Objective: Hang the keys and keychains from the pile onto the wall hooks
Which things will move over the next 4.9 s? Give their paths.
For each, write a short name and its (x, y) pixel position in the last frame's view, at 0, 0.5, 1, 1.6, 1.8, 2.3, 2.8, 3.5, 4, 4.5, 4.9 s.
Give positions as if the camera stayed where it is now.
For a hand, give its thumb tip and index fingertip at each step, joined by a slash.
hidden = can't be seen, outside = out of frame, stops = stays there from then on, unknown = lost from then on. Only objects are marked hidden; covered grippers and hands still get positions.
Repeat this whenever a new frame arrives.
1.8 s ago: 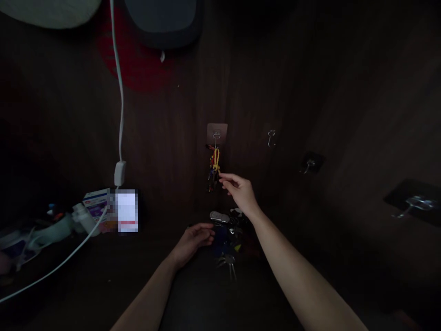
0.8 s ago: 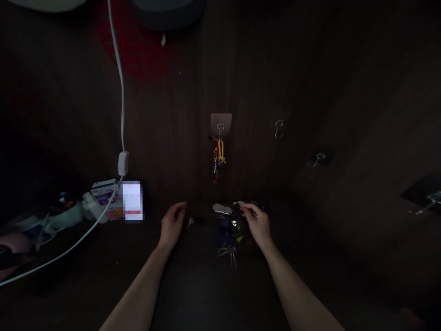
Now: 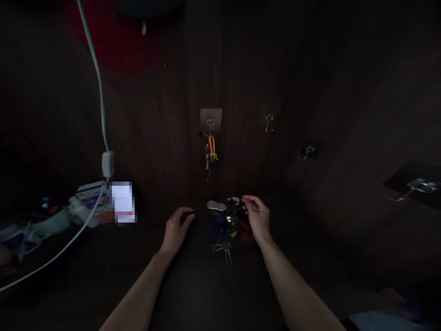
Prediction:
silver key with black loop: (189, 216) (202, 219) (204, 216) (204, 218) (209, 219) (219, 180) (213, 154) (211, 156) (210, 152) (209, 154) (210, 159)
left hand: (192, 215)/(193, 212) (201, 214)/(198, 214) (203, 214)/(204, 211) (201, 213)/(203, 214) (205, 221)/(208, 222) (206, 224)/(211, 227) stops
right hand: (245, 198)/(243, 198) (214, 215)/(209, 215) (210, 217)/(205, 213) (206, 220)/(206, 217) (211, 215)/(210, 213) (221, 176)/(221, 174) (212, 143)/(211, 144) (213, 152)/(215, 153) (212, 136)/(209, 134) (209, 148)/(208, 134) (219, 166)/(217, 149)

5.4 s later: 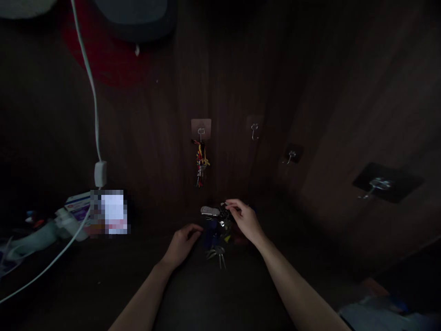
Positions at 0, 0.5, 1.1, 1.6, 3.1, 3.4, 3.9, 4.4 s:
dark blue strap keychain: (209, 233) (212, 231) (203, 230) (199, 229) hidden hidden (177, 230) (177, 230)
blue fob with metal clasp: hidden hidden hidden hidden (218, 230) (220, 227) (216, 229) (207, 230)
left hand: (200, 232)/(204, 232) (208, 240)/(218, 235) (199, 221)/(199, 228) (196, 221)/(195, 226) (187, 225)/(191, 223) (200, 228)/(205, 222) (206, 229)/(207, 227) (204, 227)/(204, 231)
right hand: (231, 208)/(225, 203) (229, 218)/(222, 218) (222, 221)/(215, 222) (220, 219)/(214, 221) (216, 224)/(218, 227) (218, 218)/(219, 223) (216, 221)/(215, 225) (210, 229)/(205, 233)

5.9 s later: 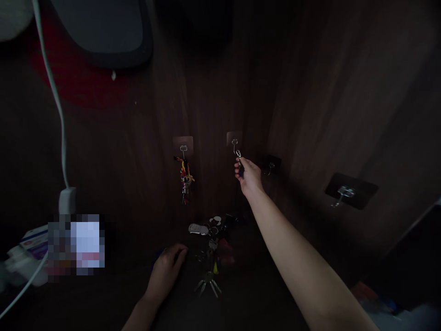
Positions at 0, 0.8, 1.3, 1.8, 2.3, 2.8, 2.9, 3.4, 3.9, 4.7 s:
blue fob on small ring: hidden hidden hidden hidden hidden hidden (243, 220) (252, 217) (251, 218) (248, 221)
right hand: (239, 157)/(238, 160) (236, 168)/(232, 169) (238, 189)/(237, 185) (250, 214)/(248, 213) (246, 224)/(241, 219) (247, 218)/(246, 216) (243, 219)/(242, 217) (254, 211)/(253, 213) (252, 211)/(251, 212) (250, 218)/(246, 219)

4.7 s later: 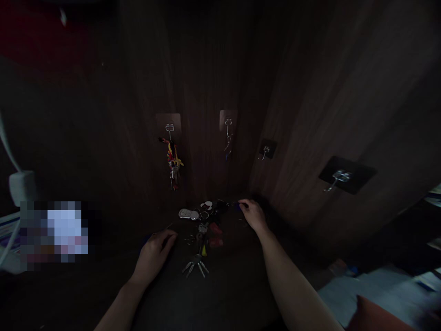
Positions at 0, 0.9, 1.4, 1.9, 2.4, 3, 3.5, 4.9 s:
blue fob on small ring: (238, 206) (242, 204) (240, 181) (235, 136) (233, 141) (230, 148) stops
right hand: (241, 203)/(237, 203) (242, 197)/(241, 192) (240, 182)/(241, 179) (235, 135)/(238, 132) (233, 135)/(235, 133) (232, 153)/(234, 149) (226, 194)/(224, 193) (238, 200)/(238, 203)

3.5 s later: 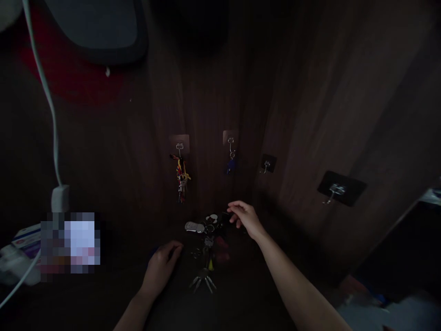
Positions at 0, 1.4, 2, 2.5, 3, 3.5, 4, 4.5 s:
black keys with blue fob: (225, 219) (234, 222) (245, 220) (243, 216) (244, 190) (235, 164) (233, 165) (230, 166)
right hand: (230, 206)/(229, 206) (243, 213)/(243, 215) (249, 210)/(244, 210) (248, 209)/(246, 205) (244, 180)/(246, 176) (233, 153)/(235, 149) (231, 161)/(235, 154) (233, 181)/(241, 171)

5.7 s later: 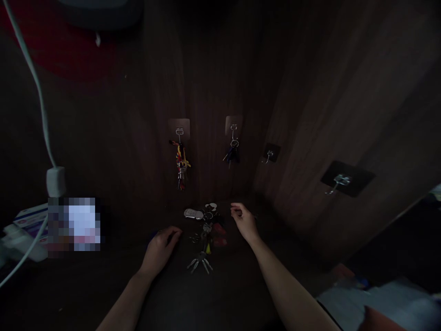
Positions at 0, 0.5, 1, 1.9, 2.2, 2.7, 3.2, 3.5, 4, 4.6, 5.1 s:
black keys with blue fob: (232, 154) (232, 154) (232, 154) (233, 147) (238, 152) (249, 160) (250, 162) (250, 166) (250, 176) (240, 149) (235, 153)
right hand: (233, 210)/(230, 206) (229, 212)/(226, 211) (241, 167)/(239, 164) (240, 135)/(238, 137) (245, 140)/(246, 142) (248, 150)/(249, 147) (248, 151)/(250, 150) (246, 155)/(249, 155) (247, 164)/(249, 167) (244, 136)/(243, 139) (239, 141)/(238, 144)

